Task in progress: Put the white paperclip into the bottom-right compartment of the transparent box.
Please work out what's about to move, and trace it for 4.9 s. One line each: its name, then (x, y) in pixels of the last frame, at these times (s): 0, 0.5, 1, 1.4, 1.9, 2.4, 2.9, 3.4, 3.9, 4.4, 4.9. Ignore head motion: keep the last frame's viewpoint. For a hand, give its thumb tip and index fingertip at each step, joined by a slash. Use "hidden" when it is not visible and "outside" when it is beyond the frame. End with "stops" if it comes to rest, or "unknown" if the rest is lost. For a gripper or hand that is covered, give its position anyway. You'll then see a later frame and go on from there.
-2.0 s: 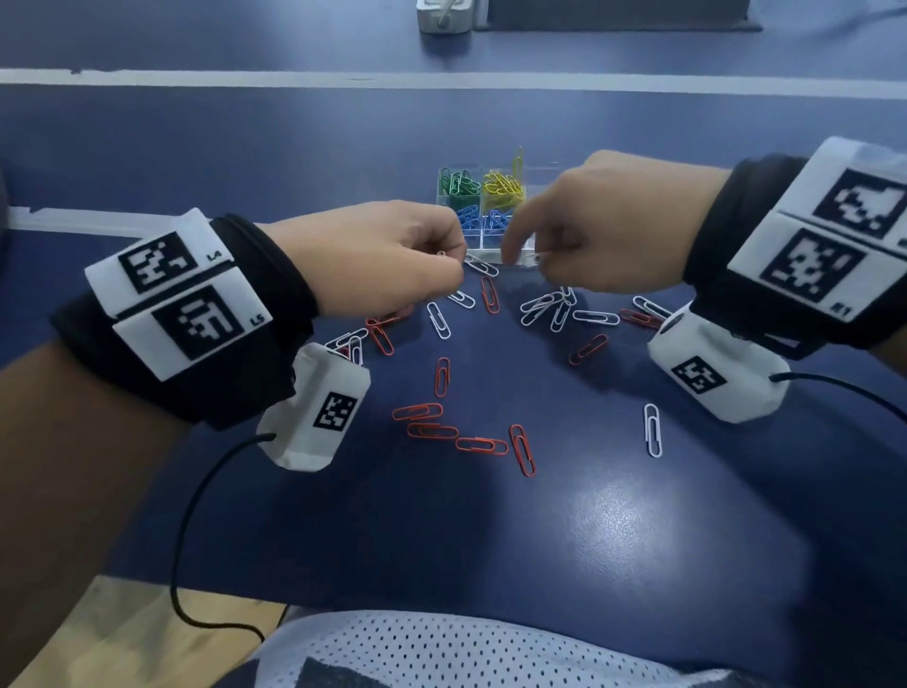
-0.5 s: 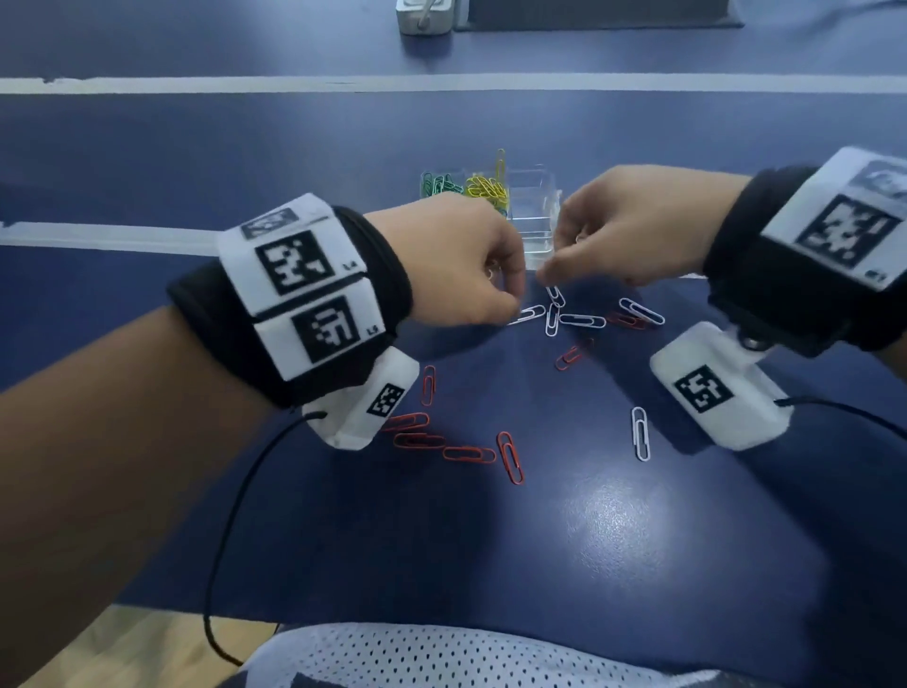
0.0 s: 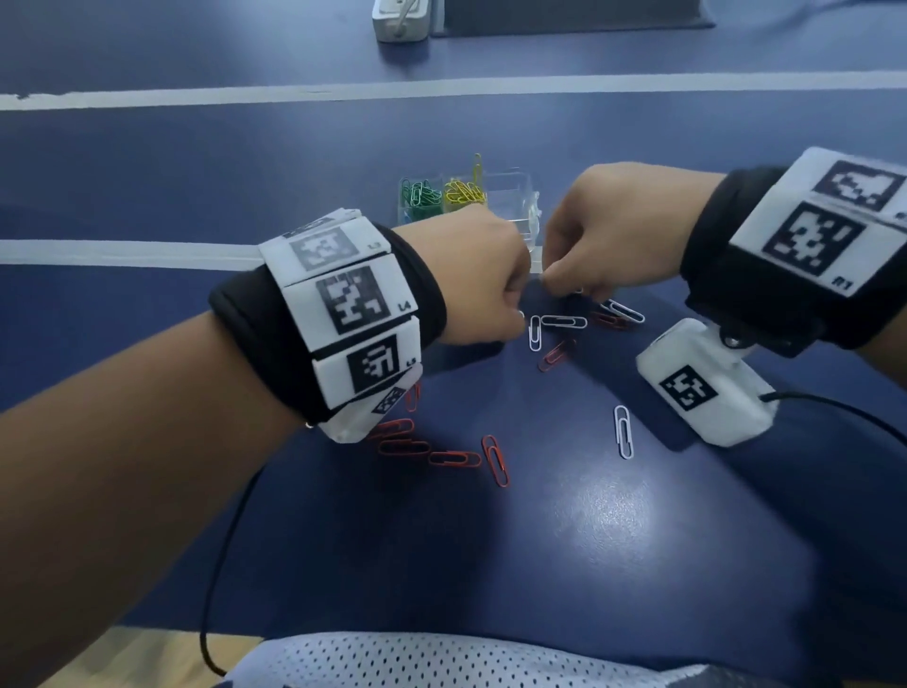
white paperclip: (624, 431) (624, 431) (624, 431) (624, 431) (624, 431) (624, 431) (624, 431) (624, 431) (624, 431) (624, 431) (589, 420)
white paperclip: (622, 311) (622, 311) (622, 311) (622, 311) (622, 311) (622, 311) (622, 311) (622, 311) (616, 309) (628, 434) (563, 392)
white paperclip: (564, 322) (564, 322) (574, 282) (558, 238) (540, 187) (533, 187) hidden hidden hidden hidden hidden
white paperclip: (534, 332) (534, 332) (533, 326) (485, 211) hidden hidden hidden hidden hidden hidden hidden
left hand: (518, 310)/(507, 315) (542, 288)/(530, 330) (534, 303)/(530, 306) (490, 248)/(511, 223) (507, 213)/(523, 136) (471, 140)/(510, 95) (440, 154)/(470, 165) (479, 180)/(485, 178) (434, 299)/(439, 284) (436, 300)/(425, 311) (374, 267)/(384, 283)
right hand: (546, 278)/(549, 291) (545, 303)/(558, 306) (559, 322)/(556, 313) (541, 212)/(522, 220) (516, 153)/(519, 154) (528, 137)/(517, 150) (566, 177)/(515, 154) (621, 287)/(601, 286) (613, 314)/(596, 301) (633, 442)/(620, 461) (582, 403)/(551, 416)

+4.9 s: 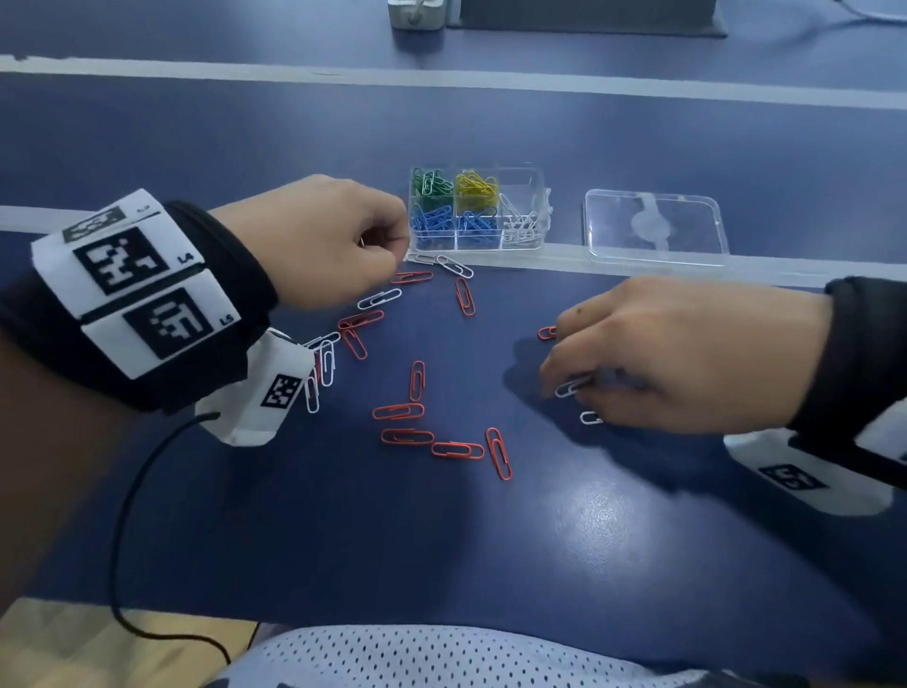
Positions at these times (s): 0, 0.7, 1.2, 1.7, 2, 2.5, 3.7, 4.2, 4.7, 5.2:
white paperclip: (592, 417) (577, 438) (533, 258) hidden hidden hidden hidden hidden hidden hidden
white paperclip: (320, 342) (320, 342) (320, 342) (320, 342) (326, 341) (314, 338) (502, 161) hidden hidden hidden
left hand: (384, 253)/(393, 270) (423, 258)/(427, 261) (400, 267)/(384, 261) (347, 267)/(364, 288) (337, 350)/(275, 324) (302, 338)/(288, 316) (493, 199)/(514, 198) (521, 161)/(544, 179) (547, 126)/(554, 88) (476, 197)/(517, 192)
right hand: (588, 398)/(555, 411) (581, 431)/(562, 433) (499, 273)/(486, 293) (452, 253)/(429, 273) (421, 262)/(385, 283) (359, 282)/(366, 306) (523, 182)/(504, 173) (564, 148)/(523, 159) (588, 160)/(541, 180) (564, 170)/(503, 193)

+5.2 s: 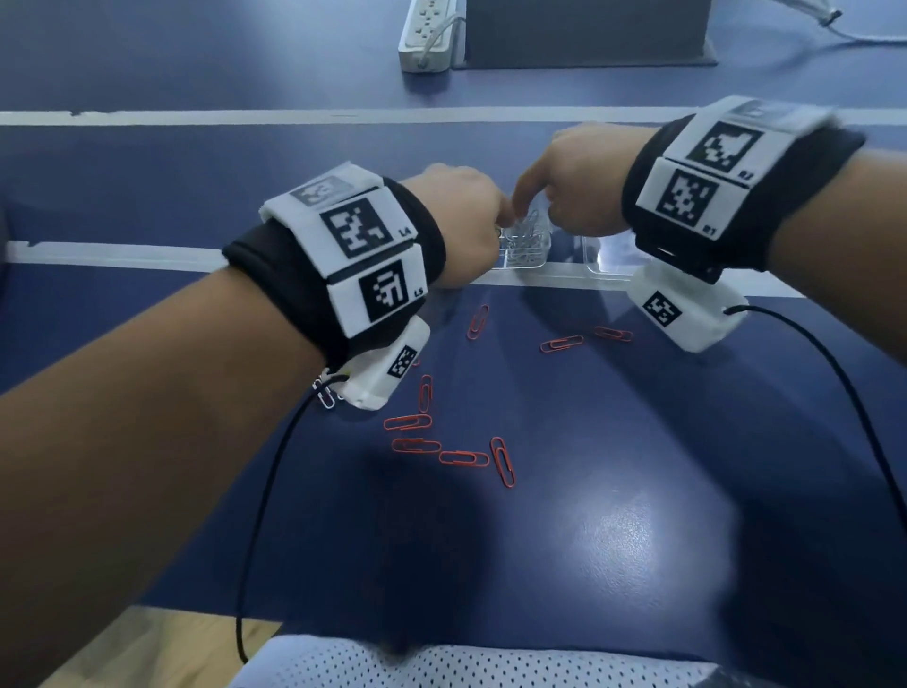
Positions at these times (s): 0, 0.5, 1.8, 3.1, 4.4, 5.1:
white paperclip: hidden hidden hidden (350, 380) (475, 205) hidden
white paperclip: (325, 394) (325, 394) hidden (325, 388) (452, 230) hidden
left hand: (478, 222)/(518, 215) (502, 237)/(522, 230) (488, 223)/(512, 215) (335, 394)/(335, 377) (453, 247)/(441, 214) (493, 200)/(529, 198)
right hand: (561, 194)/(506, 217) (549, 229)/(517, 217) (526, 219)/(520, 219) (342, 377)/(336, 347) (490, 218)/(465, 211) (557, 198)/(513, 212)

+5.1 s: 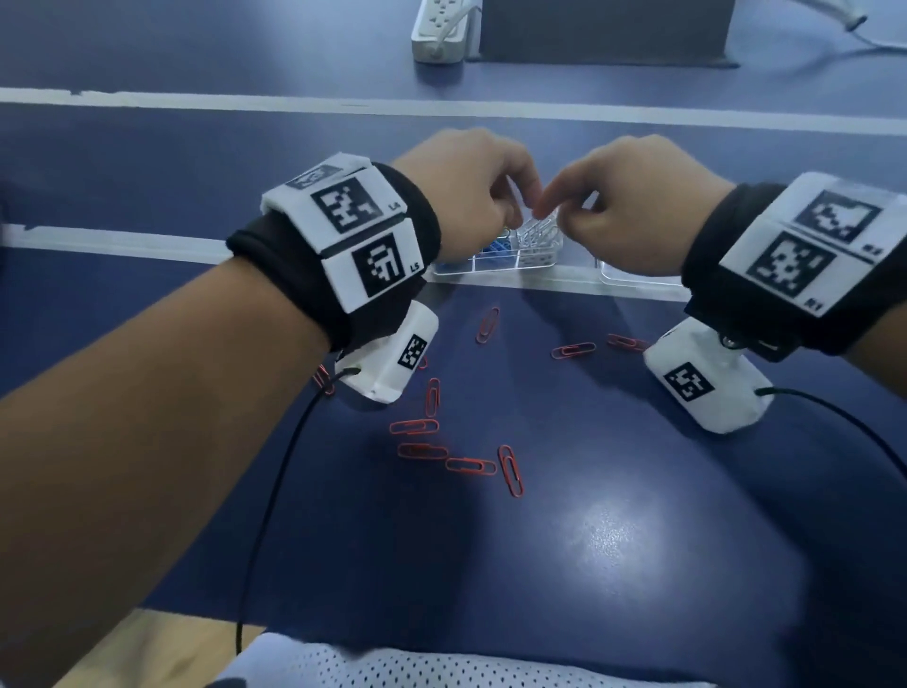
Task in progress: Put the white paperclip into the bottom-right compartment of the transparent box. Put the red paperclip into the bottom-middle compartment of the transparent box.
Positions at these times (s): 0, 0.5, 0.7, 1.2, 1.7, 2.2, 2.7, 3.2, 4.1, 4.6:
red paperclip: (488, 325) (488, 325) (488, 325) (488, 325) (488, 325) (487, 325) (504, 255) (521, 187) hidden hidden
red paperclip: hidden (387, 363) (387, 363) (387, 363) (387, 363) (395, 357) (392, 343) (393, 342) (387, 334) hidden
left hand: (509, 200)/(546, 199) (438, 293)/(438, 286) (350, 368)/(350, 348) (321, 384)/(309, 375) (352, 332)/(368, 336) (397, 360)/(394, 343) (380, 347)/(407, 336) (385, 344)/(399, 351) (379, 348)/(377, 340) (468, 188)/(503, 208)
right hand: (575, 200)/(528, 212) (588, 190)/(537, 199) (587, 283)/(572, 287) (600, 331)/(580, 325) (571, 367)/(560, 379) (524, 304)/(498, 325) (489, 331)/(468, 341) (534, 169)/(503, 186) (436, 339)/(410, 354) (449, 394)/(429, 412)

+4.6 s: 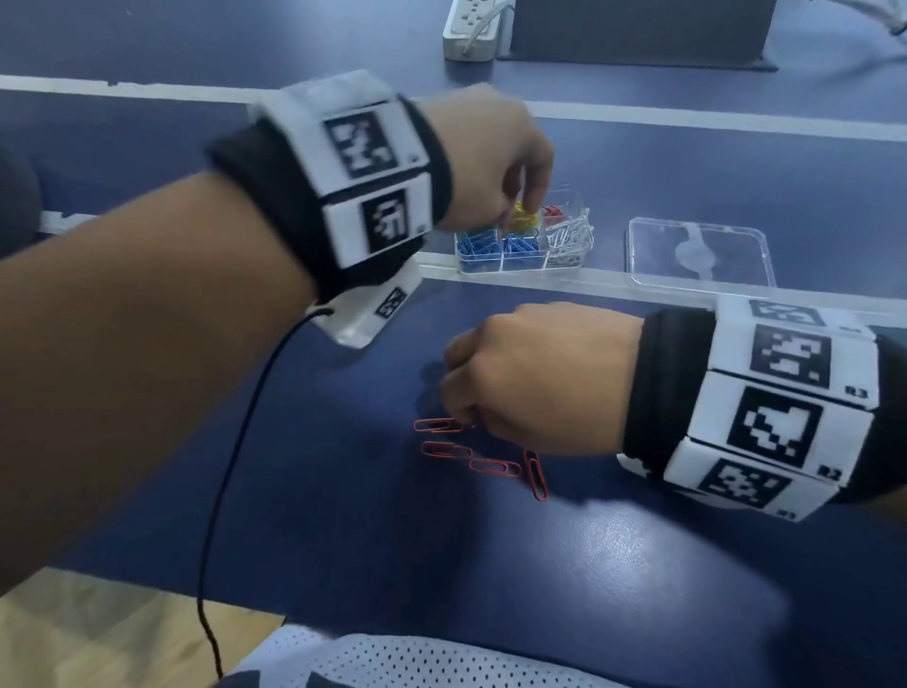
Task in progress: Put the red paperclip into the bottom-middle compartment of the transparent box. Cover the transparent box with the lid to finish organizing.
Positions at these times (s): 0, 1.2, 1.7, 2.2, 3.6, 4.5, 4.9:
red paperclip: (493, 467) (493, 467) (490, 466) (495, 469) (561, 373) (560, 237) (559, 180)
red paperclip: (446, 450) (446, 450) (465, 417) (454, 430) (455, 431) (568, 195) hidden
red paperclip: (439, 424) (439, 424) (466, 405) (459, 397) hidden hidden hidden
left hand: (502, 189)/(536, 209) (495, 365)/(485, 347) (468, 422)/(471, 398) (446, 394)/(474, 404) (442, 432)/(431, 422) (569, 199)/(570, 192) (552, 177)/(549, 143)
right hand: (476, 395)/(454, 411) (535, 427)/(506, 436) (530, 487)/(510, 488) (537, 485)/(516, 486) (574, 378)/(556, 364) (621, 261)/(583, 268) (560, 175)/(539, 162)

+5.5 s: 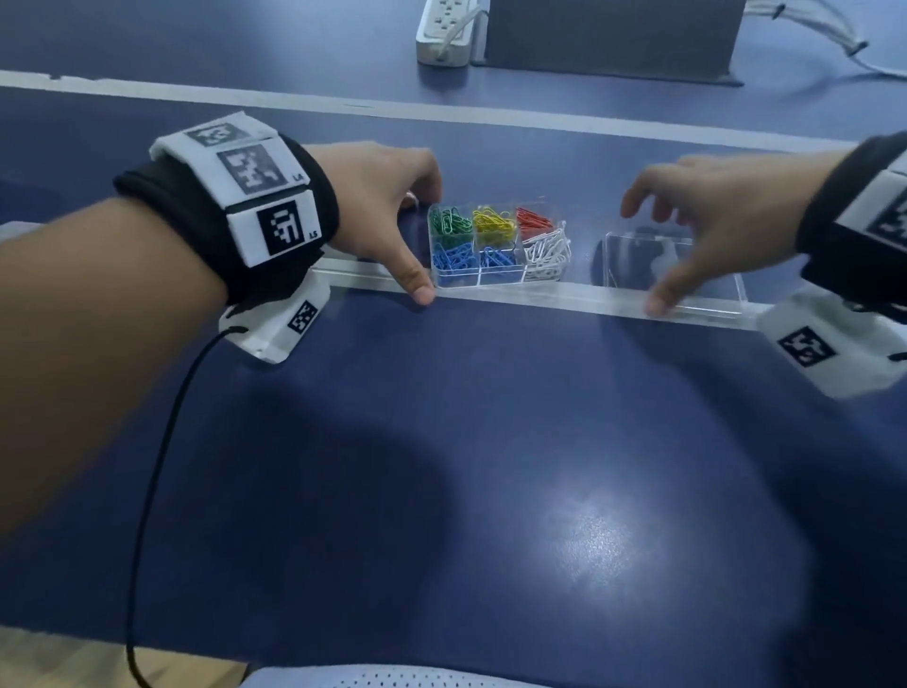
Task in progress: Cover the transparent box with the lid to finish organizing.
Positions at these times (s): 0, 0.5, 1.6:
clear plastic lid: (673, 271) (556, 193) (494, 234)
left hand: (441, 308)/(433, 209) (454, 296)/(441, 213) (456, 285)/(451, 209)
right hand: (631, 324)/(620, 225) (567, 262)/(546, 161) (515, 285)/(483, 202)

